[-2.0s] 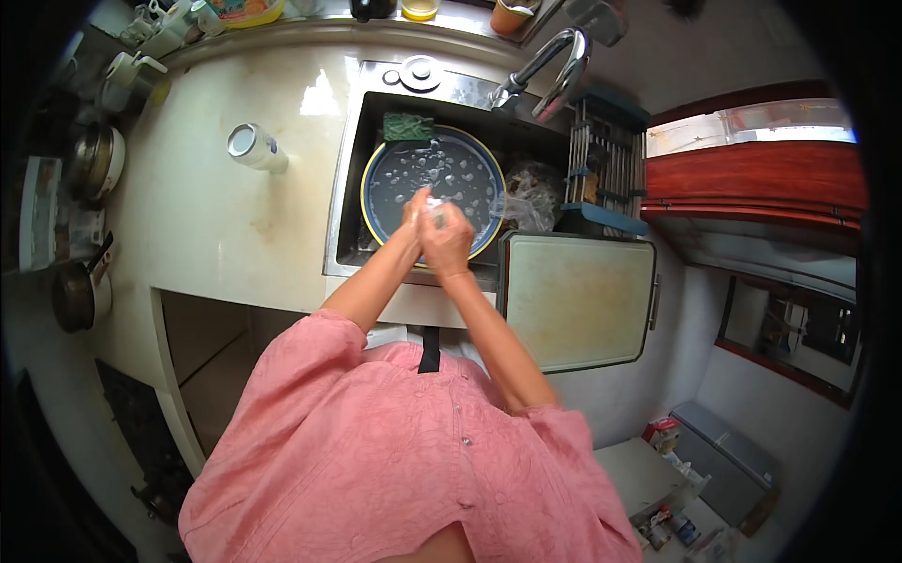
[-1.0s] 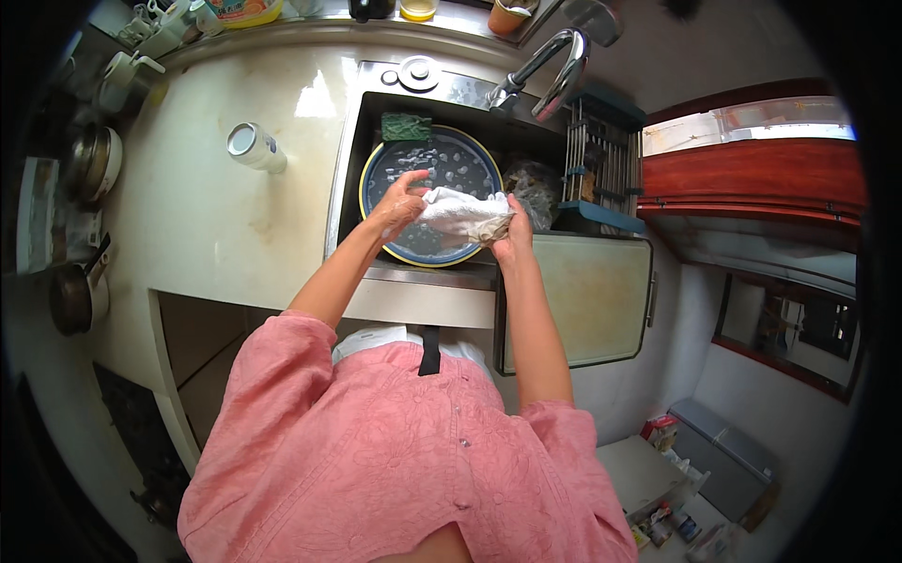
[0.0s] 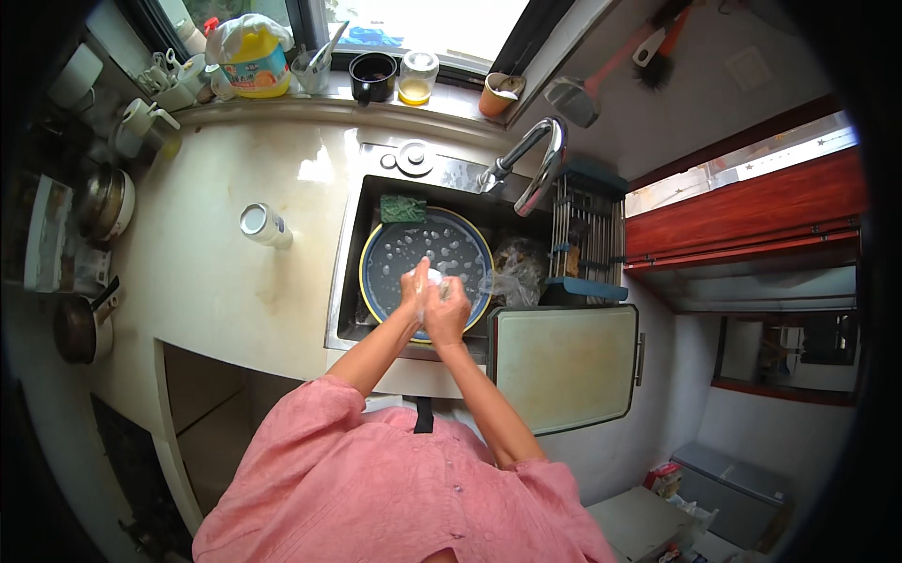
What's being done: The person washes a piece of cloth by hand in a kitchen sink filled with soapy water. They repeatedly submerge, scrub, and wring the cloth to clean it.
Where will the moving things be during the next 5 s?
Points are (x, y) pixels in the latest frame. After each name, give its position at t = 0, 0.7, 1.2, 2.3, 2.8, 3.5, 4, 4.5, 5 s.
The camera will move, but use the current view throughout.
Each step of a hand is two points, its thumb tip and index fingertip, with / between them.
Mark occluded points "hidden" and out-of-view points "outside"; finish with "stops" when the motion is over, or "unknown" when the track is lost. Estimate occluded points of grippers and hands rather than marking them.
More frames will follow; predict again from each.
white cloth: (434, 277) (437, 301) (439, 303) (427, 281) (440, 297) (428, 275) (407, 244) (430, 237) (442, 143)
beige cloth: (444, 291) hidden hidden hidden (470, 280) (443, 301) (445, 297) (438, 261) (450, 280)
left hand: (428, 260)/(436, 275) (439, 273)/(450, 282) (438, 278)/(445, 284) (417, 266)/(425, 274) (448, 286)/(455, 281) (421, 248)/(433, 251) (400, 231)/(406, 223) (433, 242)/(436, 236) (447, 151)/(446, 149)
right hand: (432, 284)/(442, 284) (452, 274)/(459, 276) (453, 275)/(462, 276) (427, 279)/(437, 276) (460, 267)/(467, 267) (468, 281)/(460, 285) (462, 268)/(451, 271) (448, 263)/(448, 242) (458, 278)/(459, 256)

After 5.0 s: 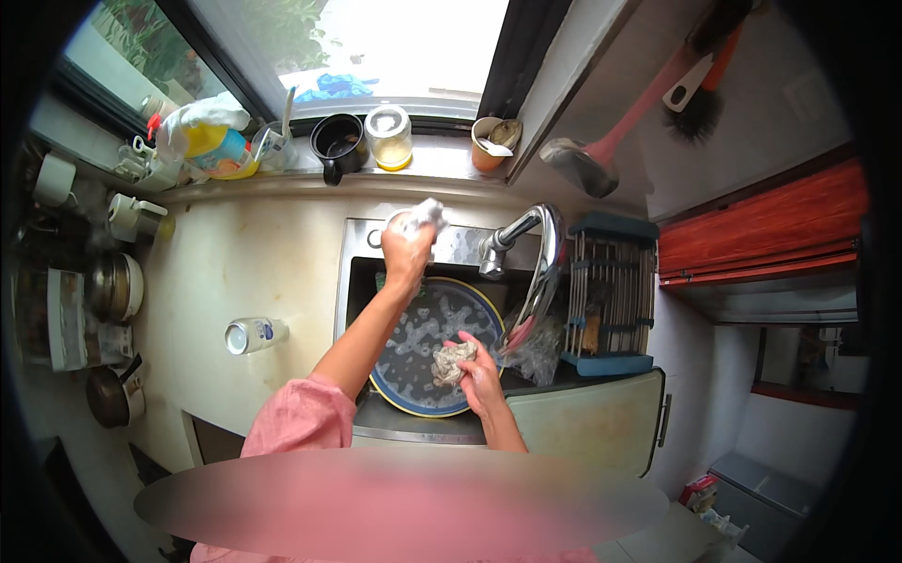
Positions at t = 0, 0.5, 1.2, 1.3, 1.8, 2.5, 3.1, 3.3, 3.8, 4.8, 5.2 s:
white cloth: (426, 217) (427, 139) (444, 320) (437, 336) (431, 375) (417, 343) (417, 360) (420, 373) (418, 358) (407, 348) (432, 363)
beige cloth: (451, 363) (448, 374) (454, 393) (455, 390) (468, 397) (465, 435) (452, 405) (434, 403) hidden hidden (469, 363)
left hand: (431, 228)/(432, 223) (442, 154)/(435, 141) (444, 329)/(447, 321) (440, 347)/(445, 340) (423, 366)/(440, 358) (423, 361)/(428, 349) (415, 352)/(422, 349) (416, 360)/(427, 358) (427, 353)/(431, 362) (419, 346)/(420, 357) (416, 345)/(421, 351)
right hand: (459, 363)/(461, 334) (455, 375)/(453, 348) (462, 393)/(461, 366) (462, 394)/(462, 366) (484, 382)/(483, 362) (477, 418)/(477, 405) (459, 387)/(461, 375) (437, 373)/(434, 367) (431, 354)/(437, 361) (407, 361)/(413, 367) (455, 351)/(455, 354)

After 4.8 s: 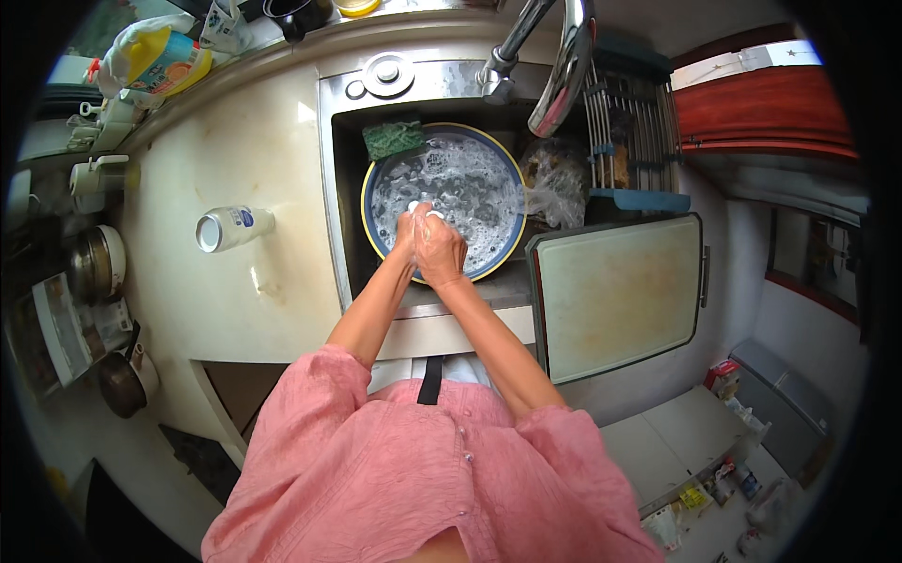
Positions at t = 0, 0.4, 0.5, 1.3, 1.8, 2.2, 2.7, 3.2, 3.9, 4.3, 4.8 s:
white cloth: (417, 208) (448, 221) (434, 222) (451, 232) (433, 245) (433, 245) (447, 246) (453, 224) (430, 226) (454, 239) (464, 237)
beige cloth: hidden (491, 215) (471, 220) hidden hidden hidden hidden hidden hidden hidden (490, 255)
left hand: (430, 205)/(433, 218) (427, 202)/(433, 209) (421, 201)/(426, 209) (442, 201)/(460, 208) (428, 211)/(441, 221) (433, 213)/(436, 222) (446, 206)/(455, 217) (427, 224)/(435, 215) (423, 215)/(427, 225) (440, 227)/(456, 224) (442, 218)/(462, 218)
right hand: (419, 220)/(427, 229) (473, 202)/(474, 207) (454, 213)/(454, 214) (474, 197)/(476, 218) (431, 220)/(444, 228) (438, 218)/(447, 227) (452, 207)/(466, 222) (495, 190)/(503, 210) (418, 240)/(428, 245) (481, 197)/(480, 213) (511, 194)/(486, 205)

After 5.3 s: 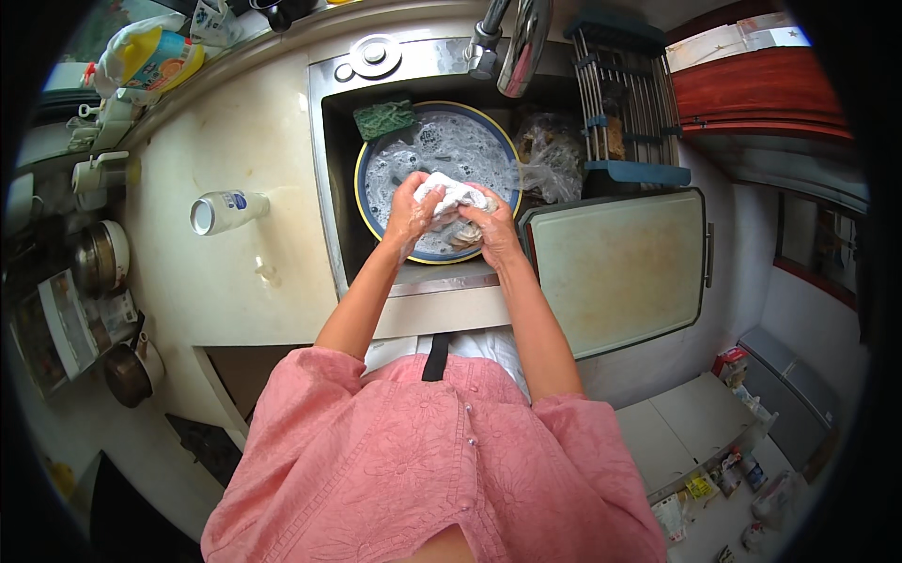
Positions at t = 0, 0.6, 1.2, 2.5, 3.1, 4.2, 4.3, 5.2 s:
white cloth: (451, 194) (431, 179) (437, 195) (411, 205) (429, 230) (435, 244) stops
beige cloth: (467, 234) hidden hidden (476, 208) (457, 205) (439, 203) stops
left hand: (445, 188)/(441, 186) (423, 168)/(432, 178) (431, 177)/(443, 185) (411, 181)/(413, 180) (433, 190)/(432, 196) (439, 196)/(447, 205) (439, 194)/(448, 204) (431, 191)/(443, 201)
right hand: (461, 208)/(464, 187) (424, 189)/(436, 190) (441, 185)/(448, 189) (500, 181)/(489, 180) (485, 185)/(473, 190) (446, 185)/(452, 194) (446, 186)/(452, 195) (452, 171)/(460, 181)

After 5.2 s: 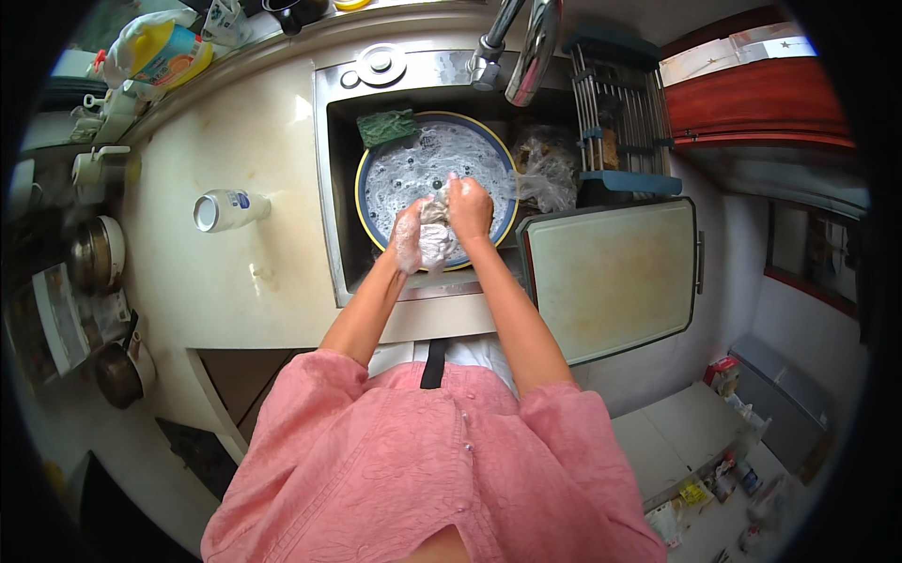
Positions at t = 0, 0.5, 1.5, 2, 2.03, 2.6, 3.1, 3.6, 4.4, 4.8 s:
white cloth: (435, 243) (422, 233) (387, 224) (441, 252) (436, 252) (423, 242) (443, 258) (446, 249) (435, 246) (418, 228)
beige cloth: (437, 210) (464, 209) (445, 196) (436, 202) (437, 203) (449, 214) hidden hidden (435, 207) (436, 209)
left hand: (430, 198)/(441, 208) (450, 210)/(453, 196) (403, 190)/(398, 190) (437, 198)/(450, 203) (435, 197)/(449, 203) (426, 203)/(428, 201) (430, 205)/(439, 217) (437, 197)/(449, 207) (431, 191)/(446, 204) (415, 182)/(420, 197)
right hand: (450, 179)/(458, 190) (463, 180)/(463, 190) (496, 192)/(488, 187) (443, 193)/(445, 208) (439, 196)/(442, 210) (482, 179)/(469, 197) (428, 194)/(435, 212) (443, 184)/(448, 200) (450, 175)/(456, 195) (448, 189)/(454, 208)

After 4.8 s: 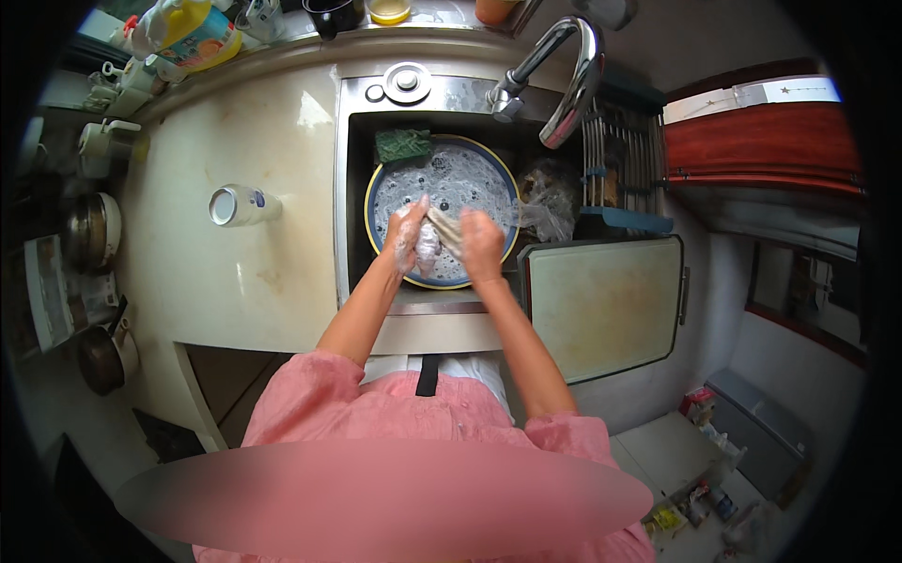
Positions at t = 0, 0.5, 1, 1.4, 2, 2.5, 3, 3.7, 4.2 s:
white cloth: (426, 246) (429, 259) (433, 271) (423, 267) (416, 260) (422, 260) (431, 231) (439, 259) (424, 257)
beige cloth: (445, 229) (437, 229) (446, 229) (454, 230) (467, 230) (465, 237) hidden hidden hidden
left hand: (428, 201)/(431, 216) (437, 218)/(442, 230) (445, 224)/(451, 235) (441, 215)/(442, 229) (435, 232)/(445, 215) (448, 224)/(450, 232) (444, 214)/(450, 237) (442, 213)/(448, 227) (433, 209)/(436, 224)
right hand: (460, 212)/(463, 231) (433, 230)/(436, 243) (447, 224)/(449, 238) (439, 226)/(442, 241) (496, 215)/(489, 215) (489, 220)/(487, 224) (450, 213)/(451, 233) (449, 211)/(453, 231) (434, 225)/(443, 243)

